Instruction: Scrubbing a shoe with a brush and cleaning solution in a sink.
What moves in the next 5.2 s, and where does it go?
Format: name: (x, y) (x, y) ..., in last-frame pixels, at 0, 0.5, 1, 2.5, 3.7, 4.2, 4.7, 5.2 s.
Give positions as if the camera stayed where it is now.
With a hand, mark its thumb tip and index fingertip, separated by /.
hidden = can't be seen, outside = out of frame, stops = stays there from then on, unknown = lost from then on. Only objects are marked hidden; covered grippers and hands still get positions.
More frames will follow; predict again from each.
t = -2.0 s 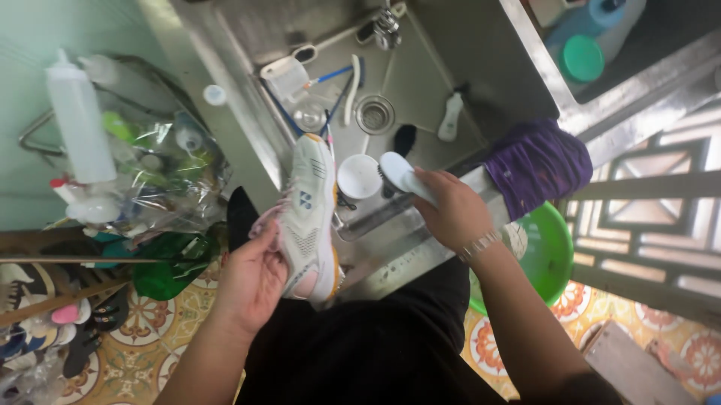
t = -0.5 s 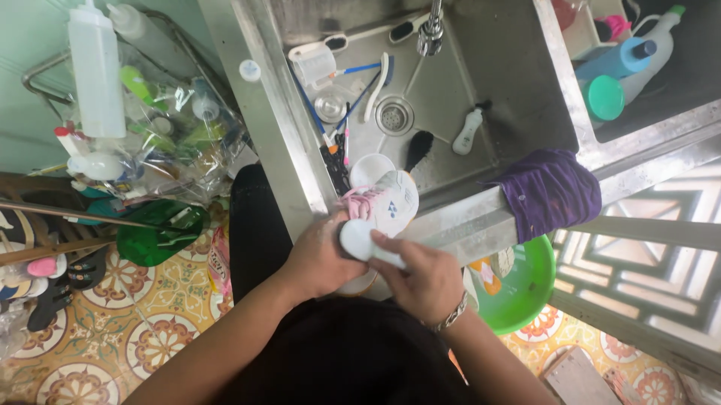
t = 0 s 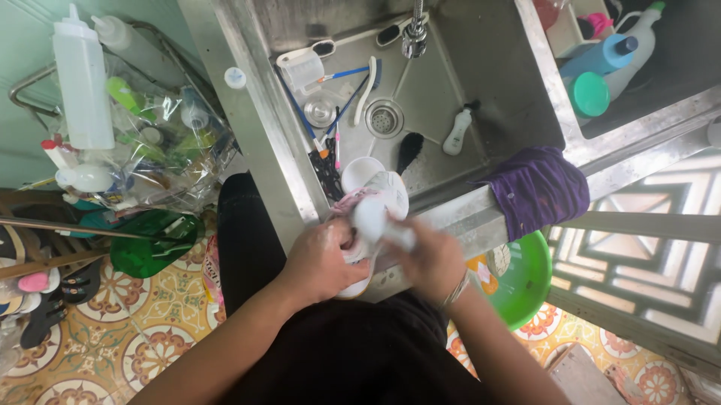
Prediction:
white sneaker with pink laces: (366, 225) (366, 226) (372, 223) (370, 222) (381, 214) (377, 228) (352, 233) (318, 232)
white scrub brush with dark bristles: (381, 225) (395, 212) (390, 237) (411, 227) (385, 229) (408, 223) (382, 251) (435, 172)
left hand: (373, 266)/(359, 232) (372, 261)/(357, 232) (378, 276)/(364, 226) (374, 270)/(363, 233) (384, 282)/(368, 244) (377, 299)/(365, 265) (337, 289)/(346, 279) (297, 292)/(298, 274)
right hand: (385, 243)/(393, 218) (398, 227)/(404, 205) (393, 253)/(399, 227) (416, 239)/(423, 216) (393, 249)/(400, 221) (411, 239)/(420, 214) (389, 268)/(391, 238) (426, 192)/(442, 172)

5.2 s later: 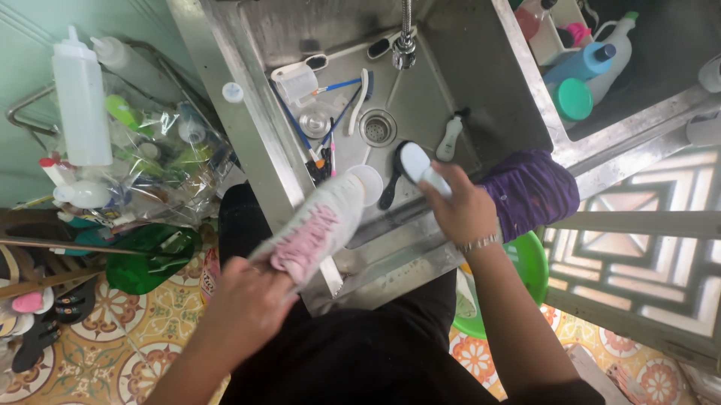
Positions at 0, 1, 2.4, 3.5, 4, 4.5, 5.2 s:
white sneaker with pink laces: (312, 234) (282, 213) (318, 210) (312, 214) (311, 215) (310, 215) (335, 199)
white scrub brush with dark bristles: (424, 170) (364, 175) (349, 221) (367, 201) (372, 217) (420, 181) (408, 180)
left hand: (294, 295)/(294, 277) (248, 224)/(263, 217) (261, 220)/(328, 200) (239, 223)/(322, 200) (265, 209)/(331, 189) (298, 198)/(337, 214) (309, 198)/(352, 189)
right hand: (416, 190)/(430, 169) (370, 185)/(376, 175) (359, 236)/(363, 209) (372, 217)/(378, 192) (379, 233)/(380, 208) (423, 187)/(416, 168) (413, 199)/(412, 169)

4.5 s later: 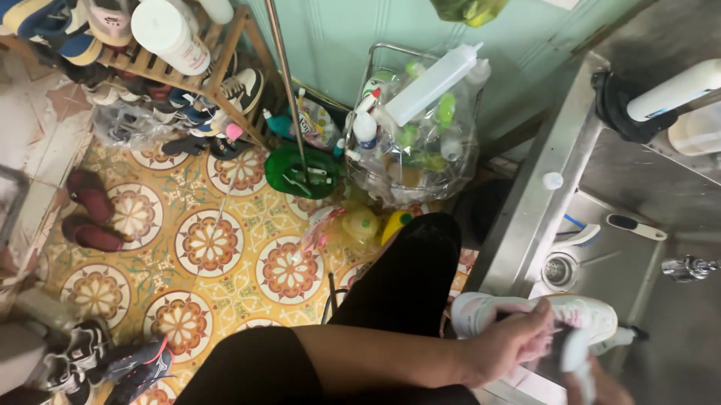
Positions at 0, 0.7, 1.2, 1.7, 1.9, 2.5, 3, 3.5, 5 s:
white sneaker with pink laces: (535, 320) (553, 326) (558, 327) (560, 335) (567, 305) (502, 320) (533, 339) (530, 373) (521, 383)
white scrub brush with dark bristles: (578, 362) (595, 364) (559, 351) (603, 387) (624, 356) (527, 302) (612, 353) (554, 373) (571, 394)
left hand: (541, 302)/(562, 345) (534, 303)/(574, 335) (521, 300)/(563, 342) (523, 328)/(547, 339) (544, 324)/(544, 309) (520, 341)/(516, 309) (537, 355)/(555, 350) (574, 401)/(582, 362) (551, 404)/(572, 379)
right hand: (577, 370)/(583, 350) (584, 380)/(610, 362) (551, 375)/(581, 365) (588, 404)/outside (611, 370)/(633, 363) (525, 315)/(535, 317) (585, 376)/(612, 345) (552, 394)/(579, 381) outside/(582, 398)

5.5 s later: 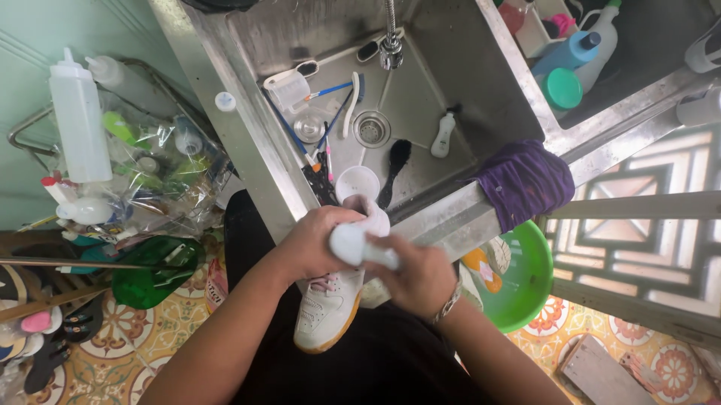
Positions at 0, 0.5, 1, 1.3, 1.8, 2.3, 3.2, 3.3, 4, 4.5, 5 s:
white sneaker with pink laces: (338, 279) (336, 279) (338, 277) (339, 277) (339, 276) (337, 275) (340, 273) (340, 273) (349, 234) (352, 254) (339, 238)
white scrub brush with dark bristles: (360, 247) (391, 217) (395, 215) (398, 215) (375, 233) (377, 223) (381, 238) (383, 238) (405, 170) (394, 170) (383, 170)
left hand: (366, 264)/(366, 234) (363, 261)/(365, 229) (364, 261)/(365, 233) (363, 261)/(365, 230) (364, 265)/(370, 227) (362, 258)/(364, 232) (361, 255)/(366, 224) (361, 257)/(368, 219) (355, 238)/(355, 209) (351, 298)/(368, 281) (326, 330)/(330, 287)
right hand: (380, 254)/(389, 228) (396, 231)/(404, 209) (392, 240)/(398, 216) (397, 239)/(402, 214) (377, 261)/(379, 232) (387, 236)/(393, 211) (394, 249)/(404, 226) (384, 263)/(390, 236) (411, 193)/(419, 168) (370, 202)/(364, 195) (397, 185)/(392, 164)

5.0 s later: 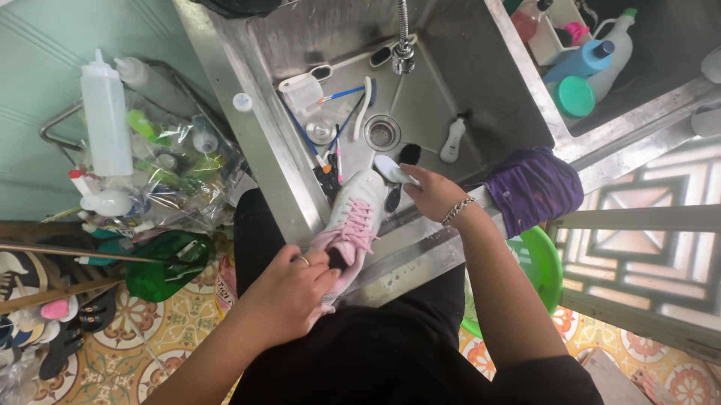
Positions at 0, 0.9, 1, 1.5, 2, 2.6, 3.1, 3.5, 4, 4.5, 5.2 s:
white sneaker with pink laces: (349, 234) (354, 226) (362, 226) (363, 224) (365, 225) stops
white scrub brush with dark bristles: (395, 171) (379, 248) (375, 271) (376, 265) (406, 242) (404, 261) (418, 246) (390, 271) (411, 239) (400, 243) (387, 251)
left hand: (332, 323)/(337, 280) (374, 279)/(368, 246) (378, 286)/(370, 243) (377, 275)/(368, 247) (383, 282)/(362, 264) (378, 289)/(377, 258) (385, 285)/(388, 244) (378, 286)/(372, 253) (384, 284)/(378, 244) (382, 279)/(377, 249) (385, 281)/(373, 245)
right hand: (408, 187)/(405, 166) (387, 252)/(397, 234) (374, 285)/(379, 259) (386, 266)/(398, 243) (403, 253)/(413, 235) (409, 264)/(420, 247) (409, 267)/(416, 248) (397, 269)/(409, 247) (412, 246)/(422, 227) (395, 265)/(404, 244) (398, 250)/(409, 229)

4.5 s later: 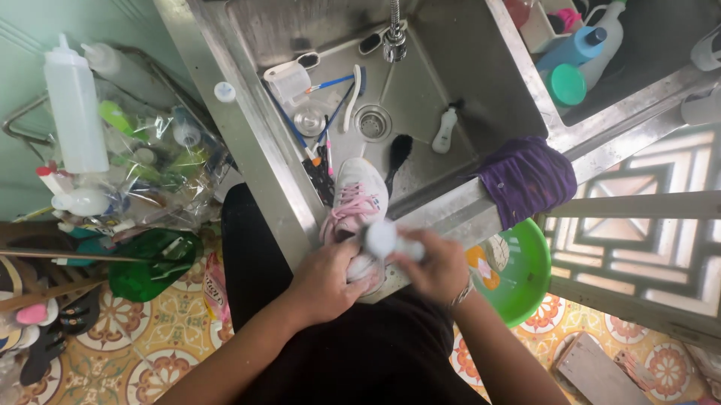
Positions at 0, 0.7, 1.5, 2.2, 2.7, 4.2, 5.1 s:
white sneaker with pink laces: (357, 222) (359, 225) (355, 228) (334, 119) (340, 102) (338, 125) (338, 125)
white scrub brush with dark bristles: (391, 242) (379, 250) (413, 187) (397, 134) stops
small white bottle with black cap: (445, 130) (445, 130) (445, 130) (462, 116) (461, 75) (373, 163) (385, 184)
left hand: (374, 281)/(368, 250) (377, 282)/(364, 245) (374, 274)/(359, 238) (371, 142)/(352, 116) (377, 119)/(353, 89) (385, 172)/(365, 163) (359, 159)/(355, 143)
right hand: (386, 266)/(395, 244) (390, 250)/(400, 228) (413, 204)/(428, 181) (444, 124)/(460, 120) (447, 88)/(471, 82) (374, 172)/(375, 163) (362, 175)/(364, 156)

